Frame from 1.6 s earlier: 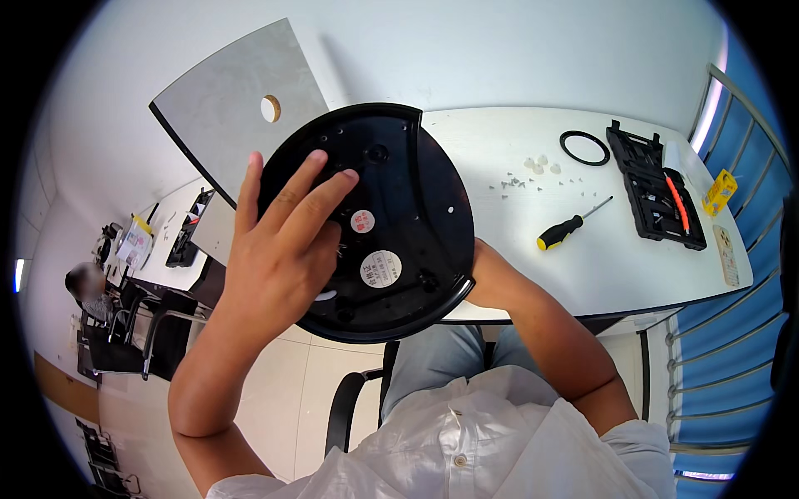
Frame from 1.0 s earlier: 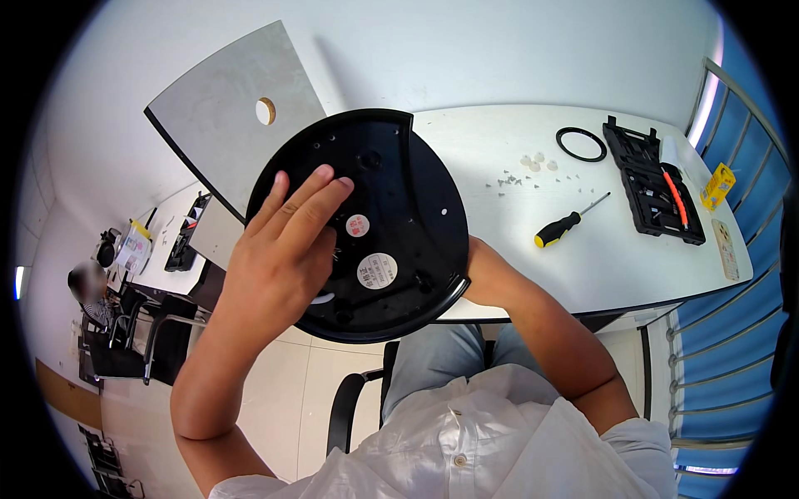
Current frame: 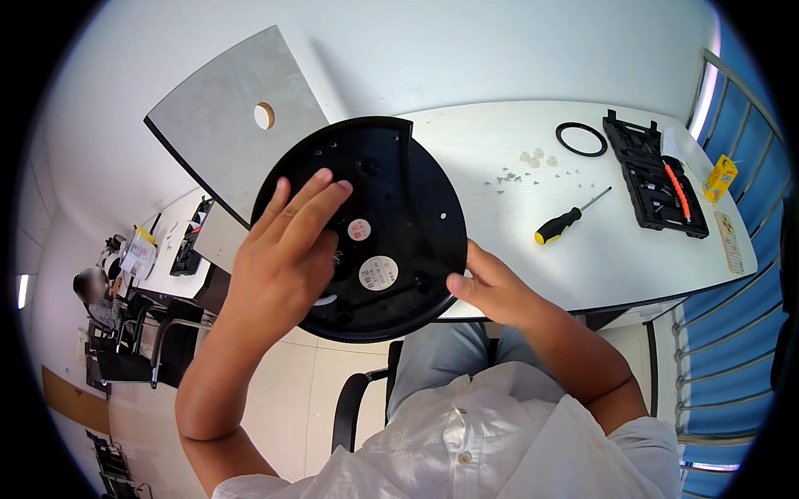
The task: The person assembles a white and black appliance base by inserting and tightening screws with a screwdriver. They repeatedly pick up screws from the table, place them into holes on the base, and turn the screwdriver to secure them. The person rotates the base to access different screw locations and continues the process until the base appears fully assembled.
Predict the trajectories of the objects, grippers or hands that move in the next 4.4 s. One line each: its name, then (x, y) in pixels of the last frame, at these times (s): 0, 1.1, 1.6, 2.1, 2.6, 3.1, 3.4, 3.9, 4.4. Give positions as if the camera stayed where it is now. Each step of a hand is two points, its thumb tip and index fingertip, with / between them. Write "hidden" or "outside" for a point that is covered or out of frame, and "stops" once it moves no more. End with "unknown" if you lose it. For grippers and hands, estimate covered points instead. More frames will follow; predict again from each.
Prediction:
white and black appliance base: (360, 230) (350, 220) (347, 211) (335, 200) (338, 192) (349, 199) (359, 217) (350, 215) (342, 216)
left hand: (319, 246)/(318, 249) (311, 247)/(303, 247) (298, 242)/(288, 244) (289, 228)/(280, 225) (289, 223)/(281, 211) (305, 228)/(293, 220) (318, 247)/(305, 243) (303, 257)/(300, 238) (291, 254)/(286, 245)
right hand: (442, 277)/(428, 226) (444, 225)/(427, 210) (444, 218)/(423, 206) (453, 211)/(427, 188) (459, 201)/(439, 182) (462, 226)/(447, 201) (461, 247)/(441, 217) (484, 241)/(452, 212) (523, 238)/(511, 200)

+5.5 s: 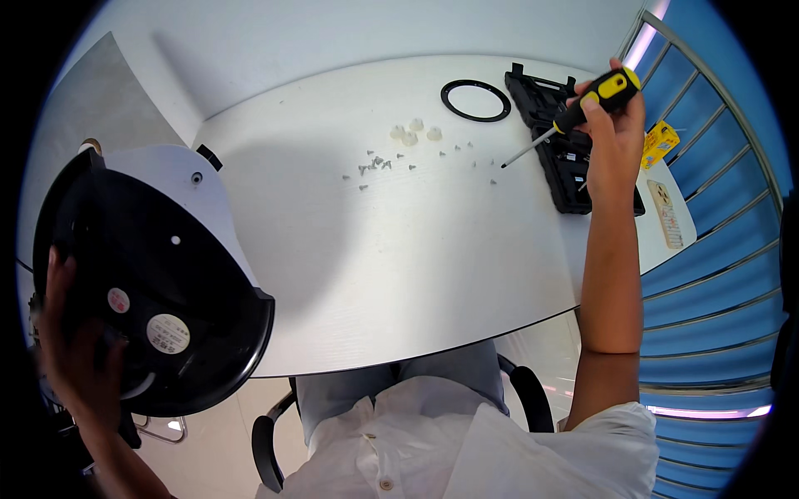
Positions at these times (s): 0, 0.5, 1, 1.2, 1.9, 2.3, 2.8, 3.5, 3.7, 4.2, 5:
white and black appliance base: (147, 277) (176, 274) (157, 262) (144, 253) (118, 242) (117, 243) (124, 255) (181, 283) (186, 289) (172, 307) (174, 303)
black and yellow screwdriver: (569, 119) (526, 114) (506, 94) (470, 78) (458, 81) (457, 80) (450, 70) (440, 79) (447, 69) (393, 195) (462, 212)
left hand: (91, 337)/(84, 335) (124, 328)/(117, 342) (110, 317)/(101, 317) (98, 309)/(89, 303) (103, 288)/(88, 284) (102, 293)/(85, 284) (107, 313)/(89, 304) (147, 353)/(138, 346) (164, 356)/(155, 367) (174, 333)/(161, 312) (176, 339)/(162, 347)
right hand: (585, 99)/(604, 65) (529, 94)/(550, 33) (514, 76)/(541, 25) (477, 55)/(505, 11) (465, 46)/(486, 14) (464, 44)/(486, 12) (445, 47)/(475, 9) (425, 58)/(446, 4) (449, 29)/(489, 0) (590, 240)/(598, 106) (579, 268)/(596, 217)

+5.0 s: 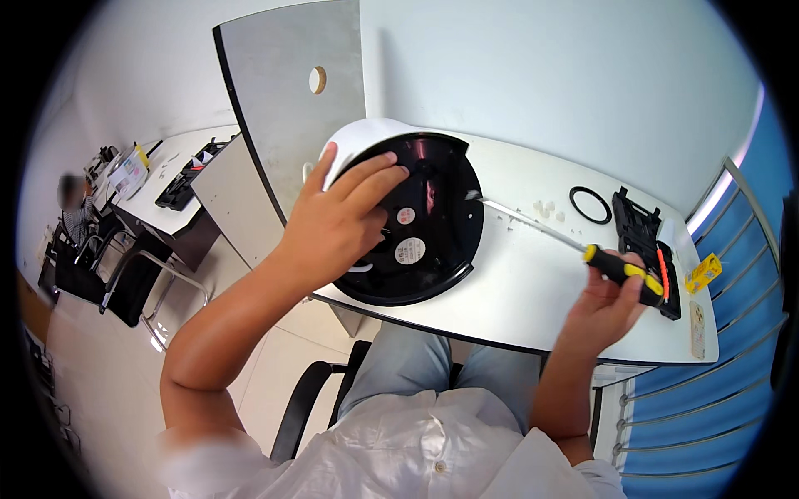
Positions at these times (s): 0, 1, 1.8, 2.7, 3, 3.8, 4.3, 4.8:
white and black appliance base: (399, 212) (399, 210) (397, 213) (405, 188) (399, 186) (378, 188) stops
black and yellow screwdriver: (582, 249) (617, 249) (579, 293) (548, 274) stops
left hand: (369, 237)/(364, 232) (350, 232)/(354, 221) (346, 237)/(349, 231) (373, 219)/(372, 213) (370, 223)/(365, 216) (353, 231)/(341, 225) stops
right hand: (635, 278)/(646, 265) (634, 246)/(653, 238) (580, 329)/(573, 319) (581, 246)/(579, 236) (578, 242)/(579, 241) (543, 220)/(540, 219) (537, 221)/(537, 221) (534, 236)/(540, 237)

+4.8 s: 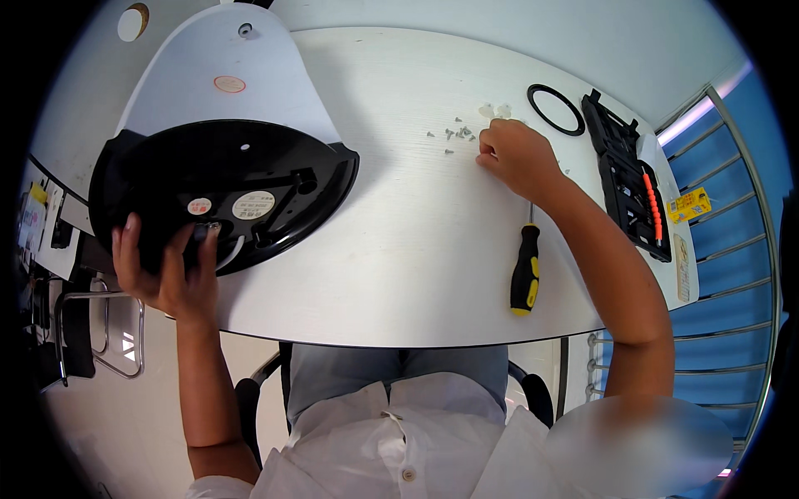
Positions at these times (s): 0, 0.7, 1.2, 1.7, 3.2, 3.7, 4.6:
right hand: (485, 157)/(495, 157) (484, 171)/(484, 170) (416, 236)/(425, 223) (420, 240)/(430, 229) (432, 234)/(431, 220) (441, 232)/(438, 218) (442, 232)/(441, 219)

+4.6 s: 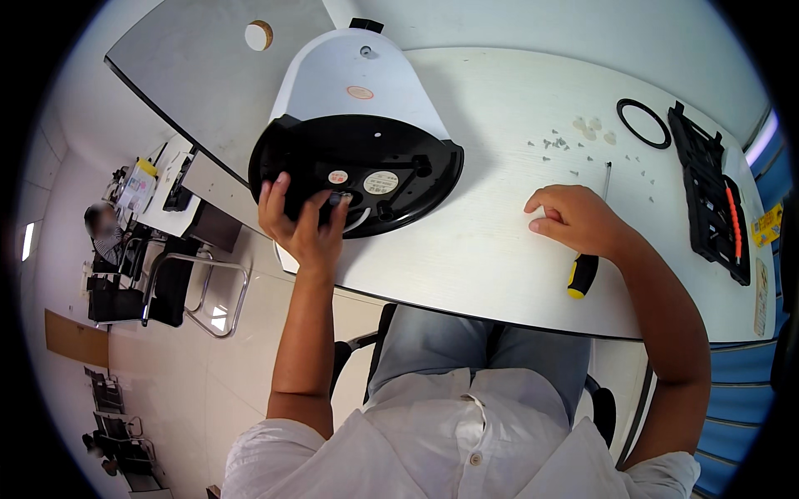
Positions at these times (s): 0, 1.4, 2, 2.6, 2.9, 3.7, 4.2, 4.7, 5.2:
black and yellow screwdriver: (597, 237) (597, 237) (597, 237) (597, 237) (597, 237) (597, 237) (611, 237) (668, 241) (641, 223)
left hand: (341, 197)/(327, 196) (343, 197)/(329, 196) (344, 197)/(330, 195) (330, 194)/(317, 192) (325, 197)/(313, 194) (326, 197)/(315, 194) stops
right hand: (537, 227)/(538, 217) (541, 227)/(537, 216) (544, 229)/(540, 216) (588, 165)/(583, 159) (566, 138)/(560, 137) (550, 193)/(561, 194) (598, 265)/(611, 241) (680, 282)/(683, 250) (671, 245)/(663, 222)

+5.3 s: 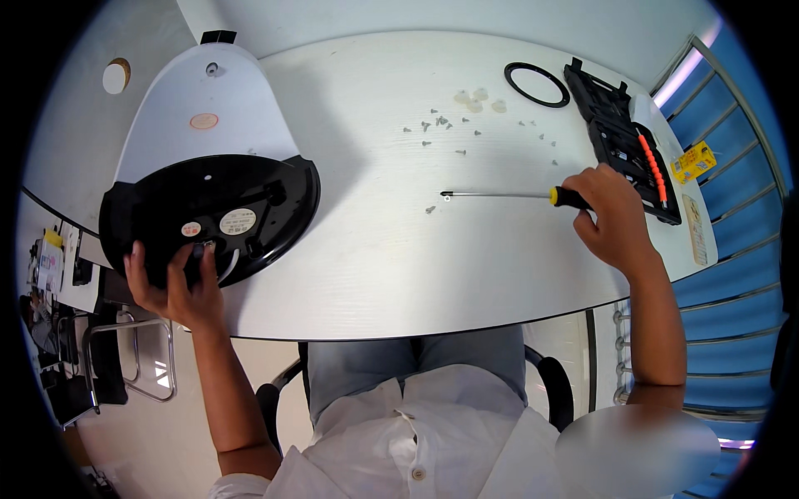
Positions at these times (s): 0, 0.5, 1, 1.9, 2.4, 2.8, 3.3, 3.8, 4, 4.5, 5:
black and yellow screwdriver: (544, 196) (551, 232) (558, 211) (558, 211) (560, 215) (504, 282) (498, 292) (520, 257) (525, 234) (533, 232) (533, 232)
small silver screw: (431, 210) (431, 210) (431, 210) (431, 210) (431, 210) (431, 210) (432, 217) (420, 255) (431, 240) (429, 239) hidden
right hand: (586, 212)/(571, 191) (586, 264)/(578, 235) (581, 223)/(563, 194) (505, 145)/(502, 143) (577, 233)/(572, 210) (519, 307)/(512, 281) (511, 315)/(506, 286) (549, 266)/(529, 254) (554, 243)/(534, 232) (458, 243)/(442, 233) (432, 234)/(439, 237)

